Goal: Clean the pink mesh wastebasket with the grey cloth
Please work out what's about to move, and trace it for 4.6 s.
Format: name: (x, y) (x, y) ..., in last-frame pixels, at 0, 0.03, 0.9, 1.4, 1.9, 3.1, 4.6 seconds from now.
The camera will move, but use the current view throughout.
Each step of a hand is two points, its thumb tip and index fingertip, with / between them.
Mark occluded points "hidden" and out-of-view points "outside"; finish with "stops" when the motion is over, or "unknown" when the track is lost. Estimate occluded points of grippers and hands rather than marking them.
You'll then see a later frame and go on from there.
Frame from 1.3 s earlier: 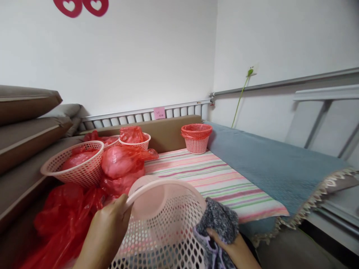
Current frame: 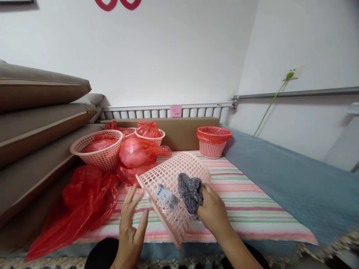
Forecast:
pink mesh wastebasket: (174, 193) (175, 193) (174, 210) (171, 217) hidden hidden (172, 219)
grey cloth: (190, 192) (191, 192) (177, 207) (207, 194) (160, 230) (154, 233) (198, 184)
left hand: (144, 209)/(142, 195) (144, 207)/(137, 191) (178, 231)/(173, 205) (182, 259)/(179, 228) unknown
right hand: (200, 200)/(193, 193) (201, 200)/(194, 193) (194, 220)/(180, 198) (214, 202)/(211, 195) (174, 244)/(160, 217) (165, 249)/(153, 215) (208, 188)/(204, 181)

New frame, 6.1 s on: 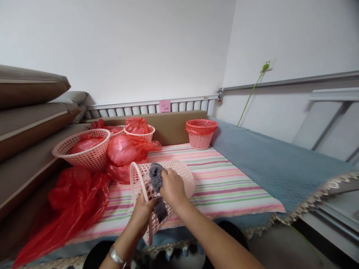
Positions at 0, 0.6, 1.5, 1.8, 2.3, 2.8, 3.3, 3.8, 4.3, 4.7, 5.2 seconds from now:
pink mesh wastebasket: (161, 193) (162, 191) (161, 190) (162, 191) (166, 186) (165, 188) (165, 190) (162, 188) stops
grey cloth: (156, 176) (185, 165) (177, 165) (184, 164) (146, 176) (185, 166) (165, 174) (178, 168) (185, 168) (146, 179) (187, 167)
left hand: (160, 197)/(156, 182) (163, 199)/(157, 183) (164, 202)/(160, 188) (160, 191)/(154, 177) (161, 194)/(156, 182) (164, 200)/(155, 185) (160, 192)/(153, 180) (163, 199)/(155, 186) (158, 189)/(151, 178) (161, 196)/(155, 183) (163, 198)/(154, 185)
right hand: (164, 180)/(162, 171) (190, 167)/(189, 165) (183, 167)/(180, 163) (190, 168)/(189, 163) (153, 180)/(149, 167) (192, 170)/(190, 167) (172, 179)/(169, 169) (185, 172)/(182, 169) (191, 171)/(189, 167) (153, 185)/(149, 170) (193, 171)/(191, 167)

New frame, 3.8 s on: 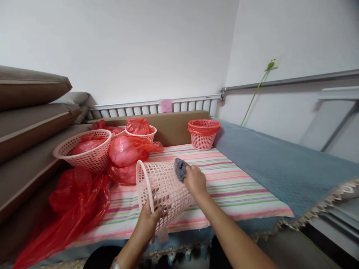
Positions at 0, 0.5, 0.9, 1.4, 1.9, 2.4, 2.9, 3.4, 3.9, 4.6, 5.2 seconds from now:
grey cloth: (180, 170) (188, 169) (148, 182) (190, 169) (171, 173) (166, 174) (192, 170) (151, 181) (185, 168) (176, 172) (170, 171)
left hand: (165, 203)/(156, 189) (161, 193)/(152, 180) (163, 199)/(157, 186) (166, 202)/(156, 187) (163, 195)/(154, 180) (164, 199)/(154, 185) (160, 188)/(156, 175) (162, 199)/(156, 184) (164, 202)/(155, 187) (164, 196)/(156, 183) (164, 200)/(155, 188)
right hand: (188, 174)/(185, 171) (194, 173)/(192, 169) (155, 188)/(151, 172) (196, 173)/(194, 168) (177, 180)/(175, 171) (176, 178)/(172, 173) (198, 175)/(197, 172) (161, 187)/(157, 173) (191, 172)/(189, 168) (182, 177)/(181, 171) (179, 175)/(176, 170)

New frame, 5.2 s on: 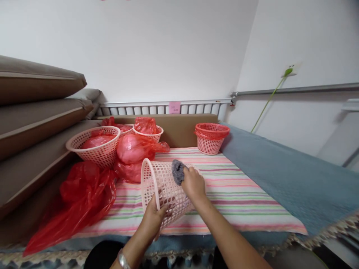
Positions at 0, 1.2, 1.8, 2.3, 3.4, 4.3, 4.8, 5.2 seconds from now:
pink mesh wastebasket: (170, 191) (174, 190) (176, 182) hidden (178, 166) (178, 166) (178, 173) (174, 172)
grey cloth: (178, 172) (160, 179) (201, 170) (168, 173) (173, 168) (174, 170) (196, 162) (181, 165)
left hand: (172, 201)/(162, 187) (171, 197)/(166, 186) (174, 192)/(163, 182) unknown
right hand: (187, 177)/(184, 172) (167, 185)/(163, 174) (207, 175)/(205, 171) (174, 178)/(167, 165) (179, 173)/(174, 161) (179, 175)/(175, 162) (200, 167)/(198, 162) (187, 171)/(182, 161)

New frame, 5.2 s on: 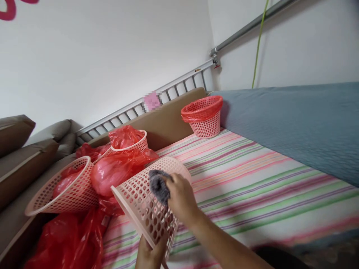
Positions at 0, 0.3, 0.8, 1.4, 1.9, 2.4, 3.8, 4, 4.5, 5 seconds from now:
pink mesh wastebasket: (154, 200) (156, 196) (155, 196) (155, 197) (157, 205) (153, 199) (153, 210) (155, 210) (148, 208) (152, 205)
grey cloth: (160, 186) (142, 210) (186, 166) (142, 215) (187, 166) (134, 231) (155, 195) (177, 171) (169, 180) (145, 213)
left hand: (164, 225)/(158, 210) (165, 234)/(164, 227) unknown
right hand: (170, 191)/(160, 178) (150, 215)/(137, 198) (194, 171)/(189, 161) (154, 216)/(139, 200) (195, 172)/(190, 163) (145, 233)/(129, 214) (168, 198)/(155, 183) (185, 178)/(179, 167) (180, 185)/(171, 172) (160, 213)/(142, 198)

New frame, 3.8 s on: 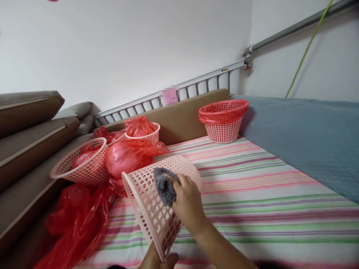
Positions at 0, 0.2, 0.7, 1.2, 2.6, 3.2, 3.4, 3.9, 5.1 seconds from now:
grey cloth: (165, 185) (188, 168) (179, 174) (155, 199) (153, 200) (193, 167) (184, 172) (150, 206) (148, 210)
left hand: (176, 252)/(174, 219) (178, 261)/(175, 226) (173, 241)/(168, 207) (175, 244)/(175, 214) (173, 242)/(173, 217) (179, 255)/(177, 218) (174, 241)/(169, 204) (172, 235)/(172, 209) (166, 239)/(170, 225)
right hand: (178, 191)/(166, 174) (195, 176)/(191, 164) (190, 181)/(182, 168) (168, 203)/(154, 184) (165, 206)/(152, 187) (199, 173)/(196, 166) (192, 178)/(187, 167) (163, 215)/(148, 192) (160, 218)/(145, 196)

